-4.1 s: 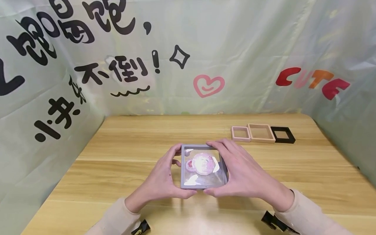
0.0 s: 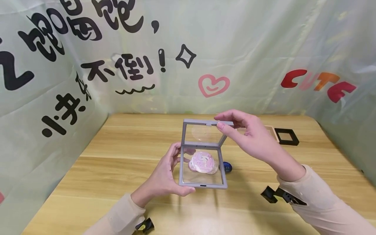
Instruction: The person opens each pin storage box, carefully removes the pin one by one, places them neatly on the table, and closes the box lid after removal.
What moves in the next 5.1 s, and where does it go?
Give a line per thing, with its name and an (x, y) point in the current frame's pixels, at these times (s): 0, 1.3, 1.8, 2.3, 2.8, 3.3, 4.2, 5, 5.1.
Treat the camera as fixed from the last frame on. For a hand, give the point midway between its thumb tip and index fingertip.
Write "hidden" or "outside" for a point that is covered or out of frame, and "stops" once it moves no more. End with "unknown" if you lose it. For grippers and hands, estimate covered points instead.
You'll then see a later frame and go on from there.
gray hinged display box with clear windows: (203, 157) (205, 153) (204, 153) (202, 152) (200, 150) stops
left hand: (195, 168) (196, 165) (195, 165) (194, 164) (193, 163) stops
right hand: (219, 124) (221, 120) (221, 117) (223, 116) (225, 124) (209, 145) (199, 158) stops

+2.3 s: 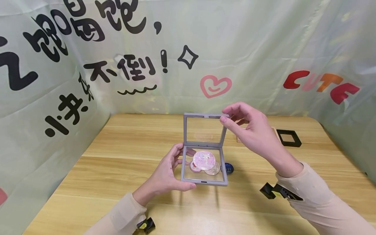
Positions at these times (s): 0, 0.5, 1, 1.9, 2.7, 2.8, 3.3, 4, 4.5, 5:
gray hinged display box with clear windows: (204, 153) (202, 150) (201, 149) (201, 149) (201, 149) (201, 149) (197, 146) (179, 144) (173, 137) (175, 134)
round pink-lilac pin badge: (204, 160) (202, 158) (201, 156) (201, 157) (200, 157) (200, 157) (201, 154) (203, 151) (205, 149) (193, 156)
left hand: (195, 165) (195, 164) (194, 162) (194, 162) (193, 161) (193, 161) (190, 160) (173, 157) (167, 151) (169, 149)
right hand: (225, 117) (227, 125) (211, 145) (201, 159) (200, 160) (199, 160) (202, 155) (203, 152) (206, 150) (196, 163)

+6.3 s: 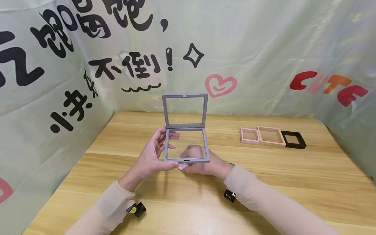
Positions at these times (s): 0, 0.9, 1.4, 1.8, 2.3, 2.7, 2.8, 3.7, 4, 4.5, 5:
gray hinged display box with clear windows: (186, 132) (188, 133) (190, 134) (191, 134) (193, 134) (193, 135) (192, 134) (192, 134) (192, 134) (197, 138) (203, 143)
left hand: (179, 146) (181, 147) (183, 148) (184, 148) (186, 148) (186, 148) (185, 148) (185, 148) (185, 148) (189, 152) (195, 157)
right hand: (186, 169) (187, 167) (189, 167) (192, 159) (202, 149) (192, 165) (191, 166) (184, 165) (195, 153) (221, 120) (221, 117)

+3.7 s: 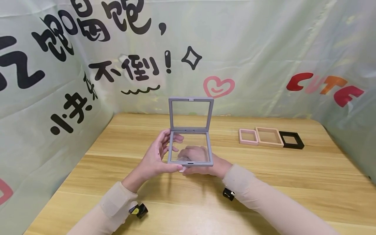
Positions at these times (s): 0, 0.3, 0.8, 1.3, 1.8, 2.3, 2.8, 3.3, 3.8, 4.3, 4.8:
gray hinged display box with clear windows: (190, 135) (190, 135) (196, 139) (201, 144) (200, 150) (200, 151) (200, 149) (201, 148) (206, 143) (207, 141) (213, 140)
left hand: (183, 149) (183, 148) (188, 153) (193, 158) (194, 155) (193, 151) (193, 149) (192, 147) (197, 147) (197, 152) (202, 149)
right hand: (183, 165) (193, 154) (219, 121) (219, 117) (218, 130) (216, 143) (214, 148) (215, 149) (220, 149) (227, 140) (232, 139)

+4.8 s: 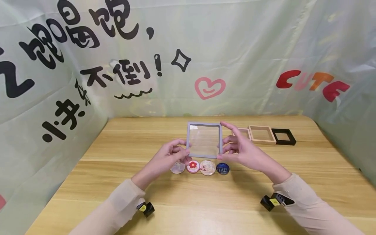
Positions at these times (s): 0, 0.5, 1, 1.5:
gray hinged display box with clear windows: (204, 140) (209, 135) (218, 131) (221, 133)
left hand: (193, 149) (200, 143) (210, 136) (214, 138)
right hand: (223, 139) (234, 138) (240, 143) (241, 146)

